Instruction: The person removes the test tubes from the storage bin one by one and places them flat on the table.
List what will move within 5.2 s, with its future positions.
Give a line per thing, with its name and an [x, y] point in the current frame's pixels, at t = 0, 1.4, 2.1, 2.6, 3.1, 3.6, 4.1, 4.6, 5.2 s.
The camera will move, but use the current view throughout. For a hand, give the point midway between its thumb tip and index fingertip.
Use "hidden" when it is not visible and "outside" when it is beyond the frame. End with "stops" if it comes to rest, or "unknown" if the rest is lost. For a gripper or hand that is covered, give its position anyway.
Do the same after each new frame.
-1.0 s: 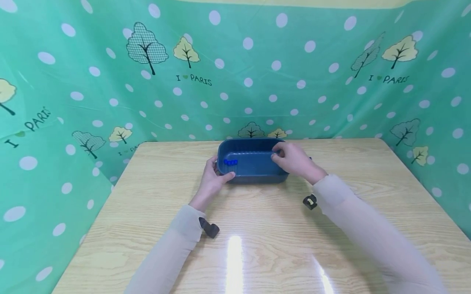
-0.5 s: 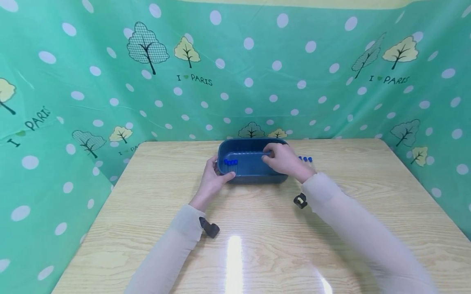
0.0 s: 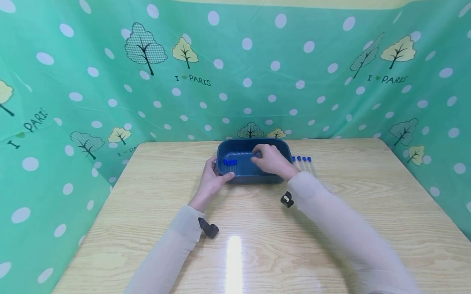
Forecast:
clear test tube with blue cap: [235, 167] [235, 167] [235, 166] [235, 165] [235, 165] [236, 162] [237, 158] [238, 155] [242, 152]
right hand: [249, 156] [233, 162] [232, 162] [232, 164] [232, 162] [232, 160] [232, 156] [232, 152] [237, 150]

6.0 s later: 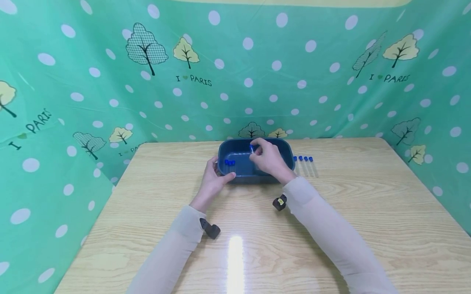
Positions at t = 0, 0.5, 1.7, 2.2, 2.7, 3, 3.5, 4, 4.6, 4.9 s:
clear test tube with blue cap: [253, 153] [258, 152] [280, 155] [288, 156] [296, 156] [300, 156] [310, 155] [316, 157] [319, 162] [320, 164]
right hand: [248, 149] [254, 149] [277, 151] [287, 152] [293, 153] [297, 153] [308, 151] [314, 153] [316, 156] [317, 158]

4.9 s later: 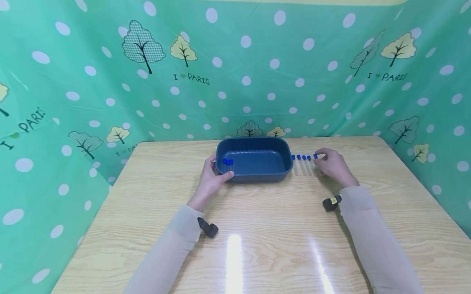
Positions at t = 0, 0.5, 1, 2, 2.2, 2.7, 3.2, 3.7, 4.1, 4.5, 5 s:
right hand: [315, 157] [315, 158] [314, 159] [315, 159] [315, 159] [315, 156] [308, 152] [300, 152] [294, 153] [286, 157] [272, 159]

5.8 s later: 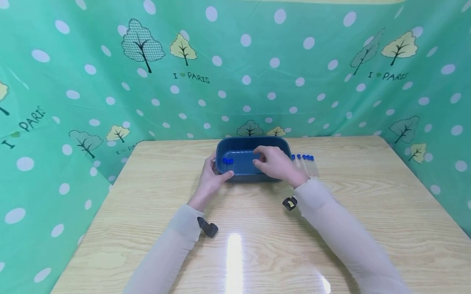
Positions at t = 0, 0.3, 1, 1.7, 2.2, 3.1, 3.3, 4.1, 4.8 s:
clear test tube with blue cap: [231, 166] [231, 166] [231, 166] [231, 166] [231, 165] [232, 164] [232, 163] [235, 158] [244, 155]
right hand: [250, 158] [244, 159] [233, 158] [228, 158] [228, 162] [228, 163] [228, 163] [230, 155] [238, 151]

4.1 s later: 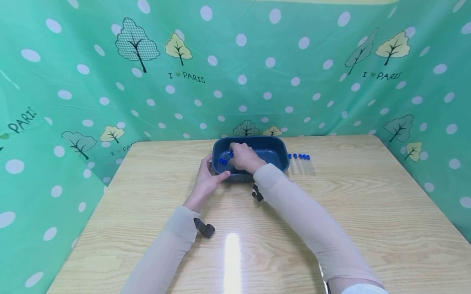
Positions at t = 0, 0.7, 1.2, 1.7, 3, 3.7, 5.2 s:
clear test tube with blue cap: [232, 158] [241, 154] [251, 155] [266, 154] [300, 157] [315, 159] [315, 162]
right hand: [227, 155] [235, 151] [246, 151] [260, 152] [297, 155] [312, 156] [313, 158]

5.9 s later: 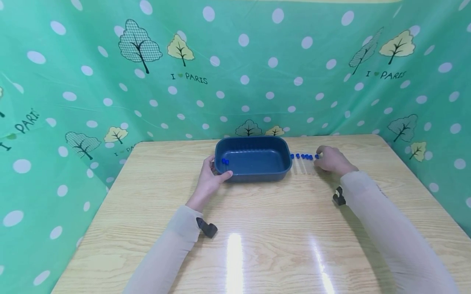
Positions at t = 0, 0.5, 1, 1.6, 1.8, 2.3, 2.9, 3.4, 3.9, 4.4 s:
right hand: [317, 158] [318, 157] [318, 156] [312, 152] [310, 151] [301, 151] [283, 151] [266, 153] [251, 157] [241, 157]

